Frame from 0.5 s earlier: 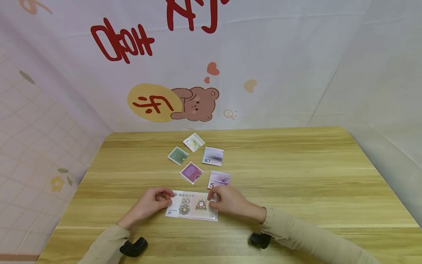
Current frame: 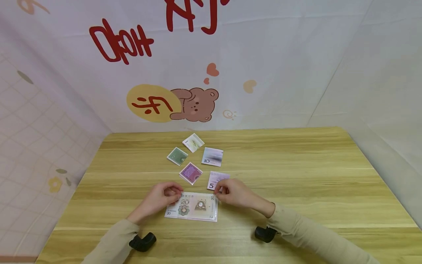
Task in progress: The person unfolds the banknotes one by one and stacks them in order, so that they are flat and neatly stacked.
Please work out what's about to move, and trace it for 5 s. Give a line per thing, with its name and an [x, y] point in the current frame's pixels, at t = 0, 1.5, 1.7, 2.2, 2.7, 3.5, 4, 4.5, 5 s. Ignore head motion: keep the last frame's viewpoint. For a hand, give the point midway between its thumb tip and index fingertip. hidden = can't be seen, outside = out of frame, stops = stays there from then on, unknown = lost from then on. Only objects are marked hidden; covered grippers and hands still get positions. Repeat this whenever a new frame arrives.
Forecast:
left hand: [181, 195] [193, 161] [193, 158] [199, 157] [204, 157] [206, 156] [207, 158] [212, 158] [218, 160]
right hand: [217, 198] [222, 159] [221, 159] [220, 160] [220, 160] [220, 160] [221, 162] [219, 161] [219, 158]

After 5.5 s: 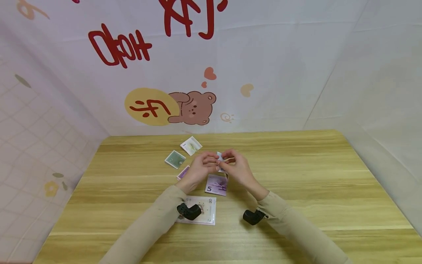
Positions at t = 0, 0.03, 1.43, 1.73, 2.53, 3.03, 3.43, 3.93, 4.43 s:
blue 10 banknote: [221, 161] [221, 161] [215, 167] [212, 169] [201, 182] [194, 192] [189, 202] [187, 209] [189, 209]
left hand: [220, 163] [220, 163] [195, 171] [192, 171] [182, 180] [176, 189] [170, 198] [168, 206] [170, 205]
right hand: [221, 160] [221, 160] [235, 164] [233, 166] [220, 180] [214, 193] [210, 203] [207, 208] [208, 210]

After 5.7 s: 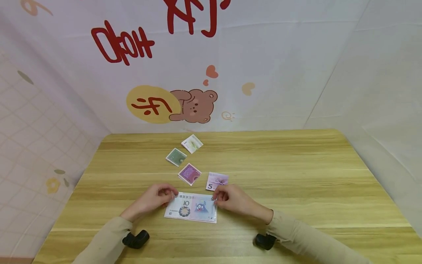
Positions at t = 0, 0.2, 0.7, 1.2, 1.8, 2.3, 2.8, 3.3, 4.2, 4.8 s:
light purple 5 banknote: [217, 181] [217, 181] [217, 181] [217, 183] [220, 179] [223, 175] [225, 171] [227, 174] [224, 171] [216, 167]
left hand: [176, 196] [179, 193] [192, 189] [202, 183] [206, 175] [212, 173] [219, 171] [221, 170] [218, 169] [200, 165]
right hand: [215, 204] [218, 203] [225, 198] [228, 186] [227, 180] [229, 177] [225, 177] [223, 175] [226, 174] [232, 169]

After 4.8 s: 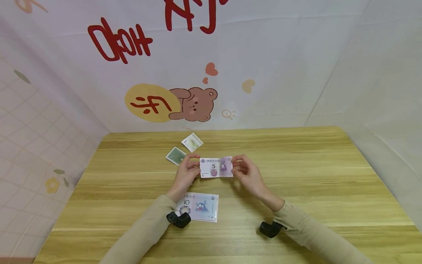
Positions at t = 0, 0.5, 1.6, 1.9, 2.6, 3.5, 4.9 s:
light purple 5 banknote: [216, 167] [216, 172] [200, 188] [195, 194] [191, 205] stops
left hand: [200, 165] [196, 172] [181, 186] [176, 191] [172, 201] [172, 202] [174, 171]
right hand: [233, 168] [236, 173] [220, 188] [215, 196] [211, 206] [211, 204] [218, 170]

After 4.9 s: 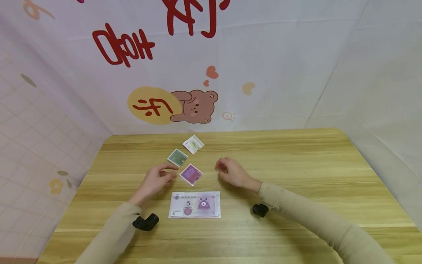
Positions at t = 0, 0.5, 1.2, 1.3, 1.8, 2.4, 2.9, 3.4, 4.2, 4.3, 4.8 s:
pale green 1 banknote: [193, 144] [193, 144] [192, 144] [192, 145] [195, 151] [197, 153] [198, 154] [204, 154] [214, 152] [215, 153] [223, 157]
left hand: [175, 172] [172, 160] [173, 155] [174, 155] [184, 157] [191, 149] [192, 152] [201, 153] [213, 151] [214, 152] [218, 156]
right hand: [219, 171] [209, 159] [197, 151] [197, 151] [202, 156] [203, 157] [204, 160] [208, 158] [216, 154] [218, 154] [228, 156]

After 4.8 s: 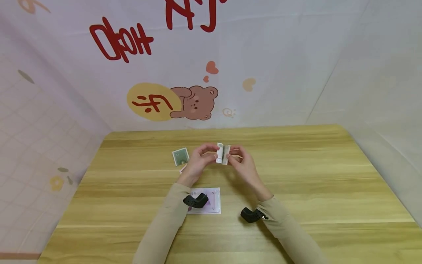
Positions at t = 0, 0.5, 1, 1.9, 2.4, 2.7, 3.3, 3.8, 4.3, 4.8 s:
pale green 1 banknote: [223, 154] [223, 163] [220, 170] [200, 188] [195, 198] stops
folded magenta banknote: [183, 170] [183, 170] [183, 170] [183, 170] [183, 170] [183, 170] [183, 170] [183, 170] [191, 173] [199, 171]
left hand: [218, 153] [217, 161] [213, 166] [183, 185] [177, 196] [177, 198] [179, 200] [180, 182] [182, 171] [189, 170]
right hand: [228, 153] [231, 160] [228, 170] [216, 190] [213, 199] [211, 201] [210, 200] [203, 189] [199, 177] [204, 175]

